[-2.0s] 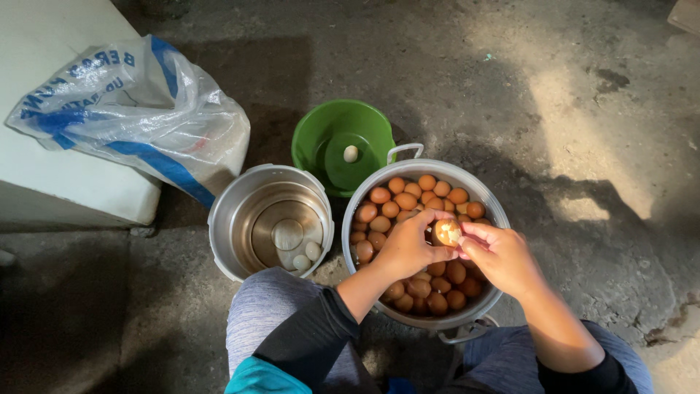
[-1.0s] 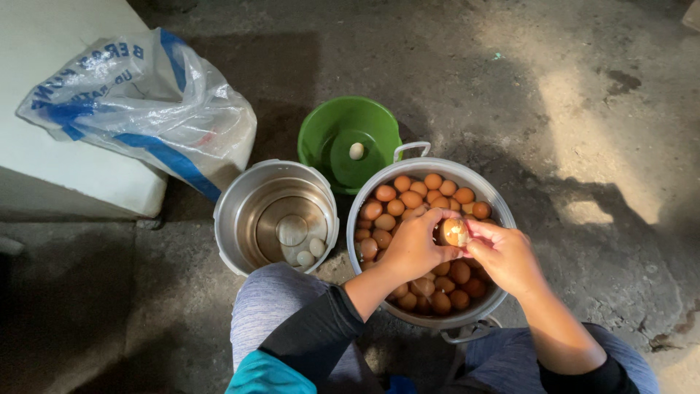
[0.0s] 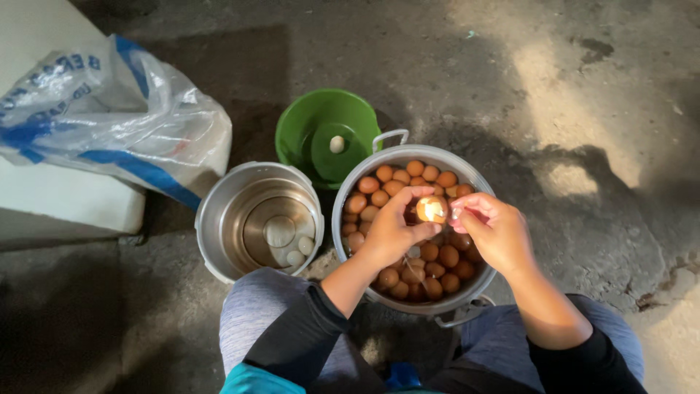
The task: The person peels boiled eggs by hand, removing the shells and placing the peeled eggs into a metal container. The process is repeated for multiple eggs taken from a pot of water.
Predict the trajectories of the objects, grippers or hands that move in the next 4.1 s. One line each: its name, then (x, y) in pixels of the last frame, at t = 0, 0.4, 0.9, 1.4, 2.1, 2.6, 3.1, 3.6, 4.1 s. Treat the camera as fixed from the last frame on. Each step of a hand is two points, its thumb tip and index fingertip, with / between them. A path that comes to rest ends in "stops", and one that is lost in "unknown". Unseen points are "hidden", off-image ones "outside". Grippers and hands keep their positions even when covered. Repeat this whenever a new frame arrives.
right hand: (459, 212)/(453, 203) (445, 218)/(450, 202) (440, 217)/(446, 211) (437, 221)/(446, 208) (444, 215)/(448, 203) (446, 218)/(455, 210) (458, 212)/(468, 203) (449, 214)/(450, 196) (447, 219)/(447, 201)

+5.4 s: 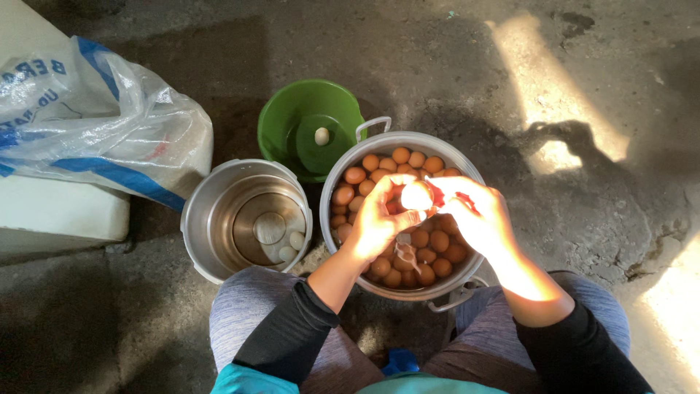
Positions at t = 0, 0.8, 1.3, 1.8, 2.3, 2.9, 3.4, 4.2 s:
left hand: (422, 214)/(415, 181) (417, 215)/(421, 189) (427, 224)/(426, 192) (421, 224)/(422, 187) (418, 218)/(414, 184) (429, 221)/(418, 186) (428, 221)/(418, 188) (430, 226)/(421, 191)
right hand: (446, 202)/(436, 181) (437, 201)/(439, 177) (440, 200)/(440, 183) (462, 184)/(454, 173) (430, 215)/(429, 182) (430, 211)/(429, 184) (430, 212)/(431, 187) (428, 217)/(429, 192)

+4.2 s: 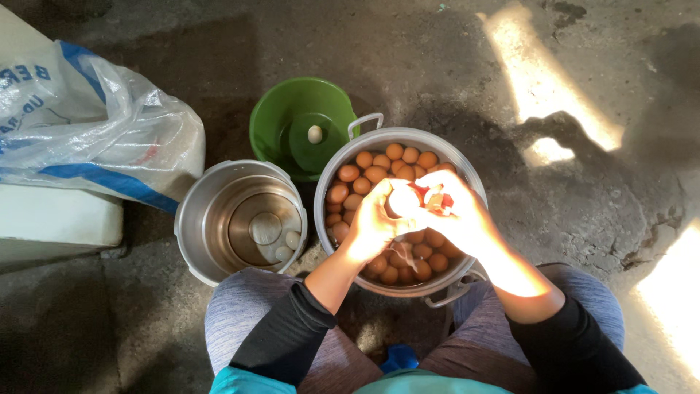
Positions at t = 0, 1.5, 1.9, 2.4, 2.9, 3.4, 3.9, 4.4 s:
boiled egg: (404, 200) (384, 208) (377, 229) (377, 222) (382, 223) (387, 224) (384, 209) (381, 201)
left hand: (423, 223)/(413, 188) (398, 222)/(386, 202) (376, 236)/(374, 219) (378, 241)/(370, 232) (369, 243)/(358, 223) (371, 217)/(371, 211) (396, 223)/(385, 194) (388, 209)/(376, 186)
right hand: (420, 214)/(421, 189) (427, 202)/(426, 192) (418, 243)/(416, 236) (409, 223)/(409, 222) (374, 244)/(373, 227) (385, 211)/(383, 205) (406, 194)/(400, 181) (406, 188)/(400, 186)

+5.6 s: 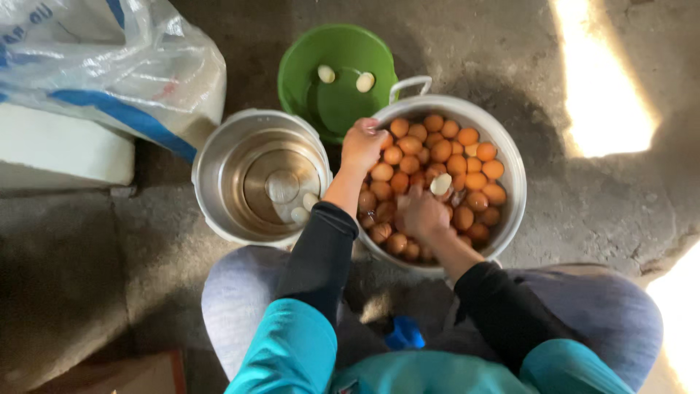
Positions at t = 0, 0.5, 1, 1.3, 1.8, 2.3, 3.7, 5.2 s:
peeled white egg: hidden (400, 191) (289, 199) (289, 192) (327, 211) stops
boiled egg: hidden hidden hidden hidden hidden (414, 189) (454, 189) (453, 190)
left hand: (384, 132)/(376, 122) (402, 172)/(404, 167) (306, 195)/(301, 188) (315, 183)/(303, 170) (420, 170)/(408, 141) (437, 205)/(428, 173) (445, 200)/(451, 173) (470, 214)/(464, 164)
right hand: (399, 207)/(414, 193) (432, 186)/(425, 182) (398, 221)/(406, 209) (410, 242)/(406, 208) (412, 242)/(416, 231) (415, 234)/(423, 213) (462, 206)/(469, 187) (468, 201)/(469, 177)

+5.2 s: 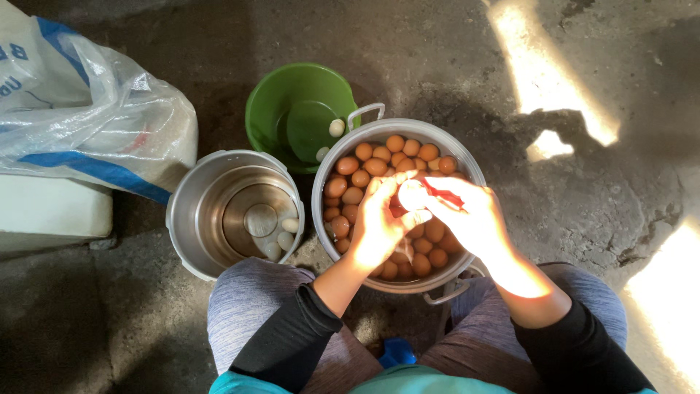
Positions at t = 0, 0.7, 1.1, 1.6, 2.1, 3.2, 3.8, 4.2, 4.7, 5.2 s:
left hand: (430, 214)/(416, 169) (416, 211)/(408, 186) (416, 206)/(412, 181) (397, 193)/(406, 174) (420, 215)/(415, 178) (425, 219)/(414, 185) (410, 205)/(402, 174) (421, 218)/(413, 182) (398, 194)/(406, 182) (401, 196)/(409, 185)
right hand: (429, 203)/(426, 181) (428, 208)/(426, 177) (429, 207)/(429, 178) (439, 200)/(429, 168) (439, 200)/(428, 177) (424, 210)/(424, 190) (435, 197)/(432, 171) (432, 197)/(432, 184) (437, 190)/(441, 165) (424, 201)/(426, 192)

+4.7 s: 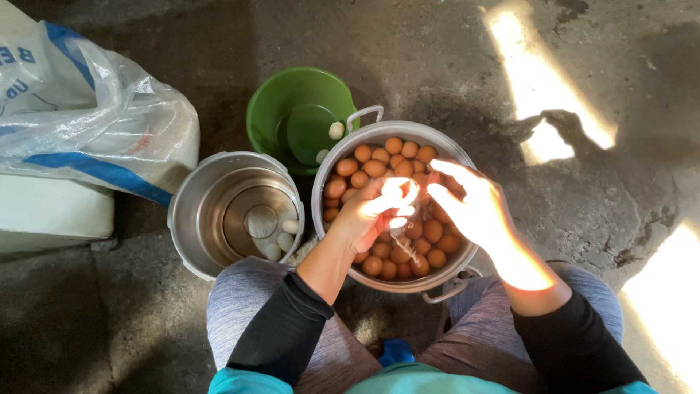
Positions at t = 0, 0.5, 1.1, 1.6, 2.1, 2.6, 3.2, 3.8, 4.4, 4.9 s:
boiled egg: (399, 192) (400, 195) (404, 196) (406, 197) (408, 198) (404, 195) (413, 198) (361, 214) hidden hidden
left hand: (396, 195)/(404, 183) (399, 197)/(407, 186) (398, 197)/(406, 188) (401, 203)/(404, 186) (402, 205)/(408, 184) (417, 208)/(414, 177) (404, 212)/(414, 176) (365, 227)/(364, 214) (367, 212)/(365, 210) (377, 218)/(373, 199)
right hand: (436, 191)/(439, 166) (422, 201)/(424, 192) (425, 202)/(430, 189) (435, 191)/(437, 181) (435, 193)/(437, 184) (438, 192)/(443, 184) (427, 197)/(427, 186) (413, 224)/(402, 218) (394, 241)/(392, 225) (377, 242)/(386, 229)

